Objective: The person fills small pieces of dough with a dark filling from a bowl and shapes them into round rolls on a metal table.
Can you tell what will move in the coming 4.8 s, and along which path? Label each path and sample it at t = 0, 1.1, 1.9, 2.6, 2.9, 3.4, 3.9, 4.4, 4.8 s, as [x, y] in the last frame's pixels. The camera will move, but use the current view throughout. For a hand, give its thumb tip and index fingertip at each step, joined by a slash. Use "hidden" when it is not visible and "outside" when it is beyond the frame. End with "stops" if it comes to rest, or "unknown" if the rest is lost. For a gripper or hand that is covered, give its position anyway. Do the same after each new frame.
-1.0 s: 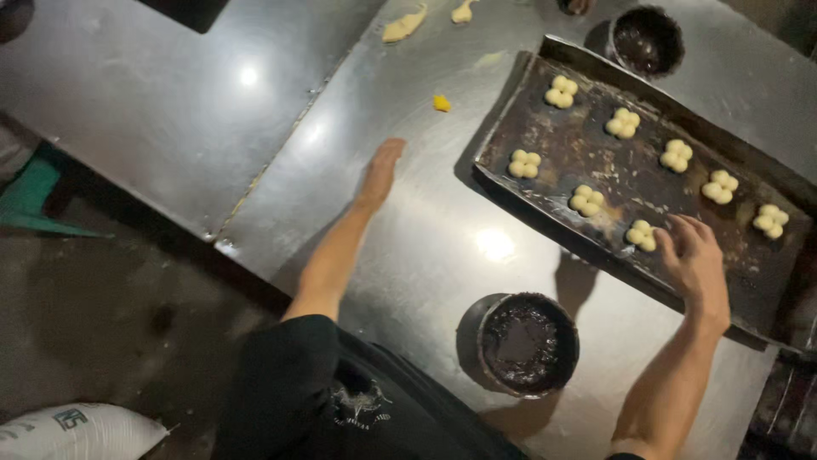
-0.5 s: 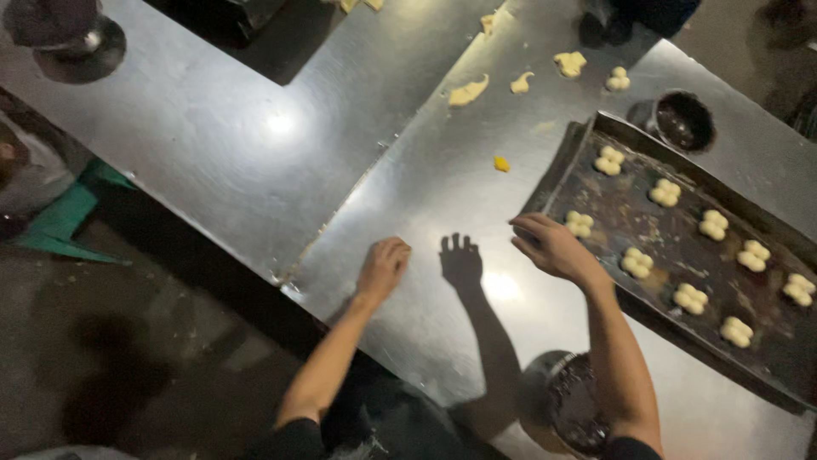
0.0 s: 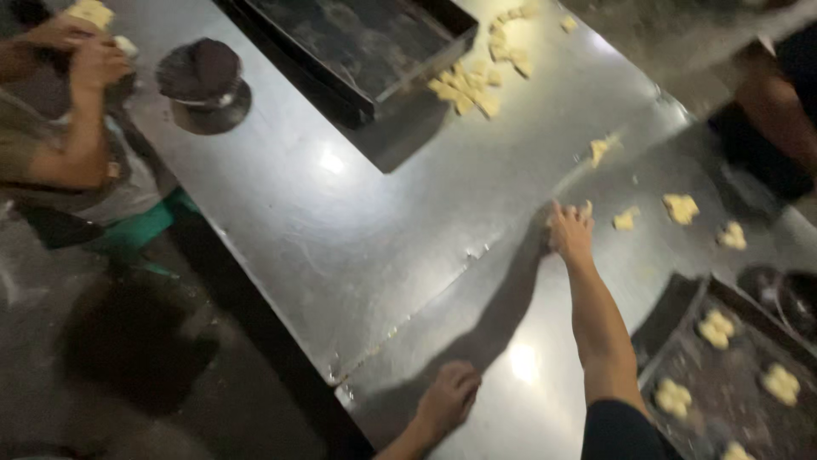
pale dough piece: [597, 222] [597, 222] [597, 222] [597, 222] [598, 210] [545, 319] outside hidden hidden
pale dough piece: [624, 220] [624, 220] [624, 220] [624, 220] [645, 217] hidden hidden hidden hidden
left hand: [476, 393]/[477, 382] [472, 434]/[468, 420] [479, 404]/[470, 397] [496, 352]/[497, 336] [427, 252]/[427, 243] [445, 277]/[445, 265] [470, 450]/[476, 444] [467, 435]/[465, 424] [480, 436]/[474, 427]
right hand: [553, 229]/[554, 199] outside outside [566, 312]/[597, 293] [589, 208]/[614, 198] [556, 257]/[568, 261] outside outside outside

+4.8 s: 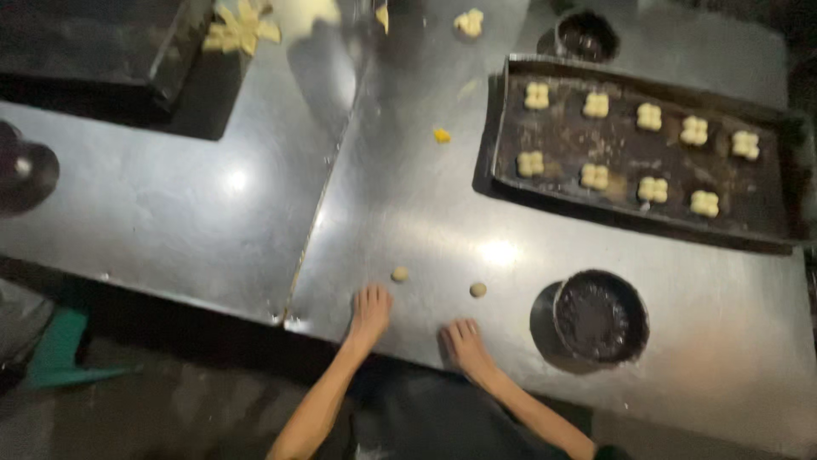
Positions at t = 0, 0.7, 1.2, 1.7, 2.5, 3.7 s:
pale dough piece: hidden hidden [356, 276] [418, 247] stops
pale dough piece: hidden hidden [490, 319] [429, 243] [387, 240] [387, 240]
left hand: [384, 290]/[378, 287] [360, 260]/[353, 258] [368, 280]/[358, 269] [461, 259]/[466, 242] outside outside
right hand: [448, 335]/[447, 326] [453, 302]/[455, 296] [480, 320]/[489, 308] [448, 298]/[452, 283] [506, 386]/[508, 378] outside

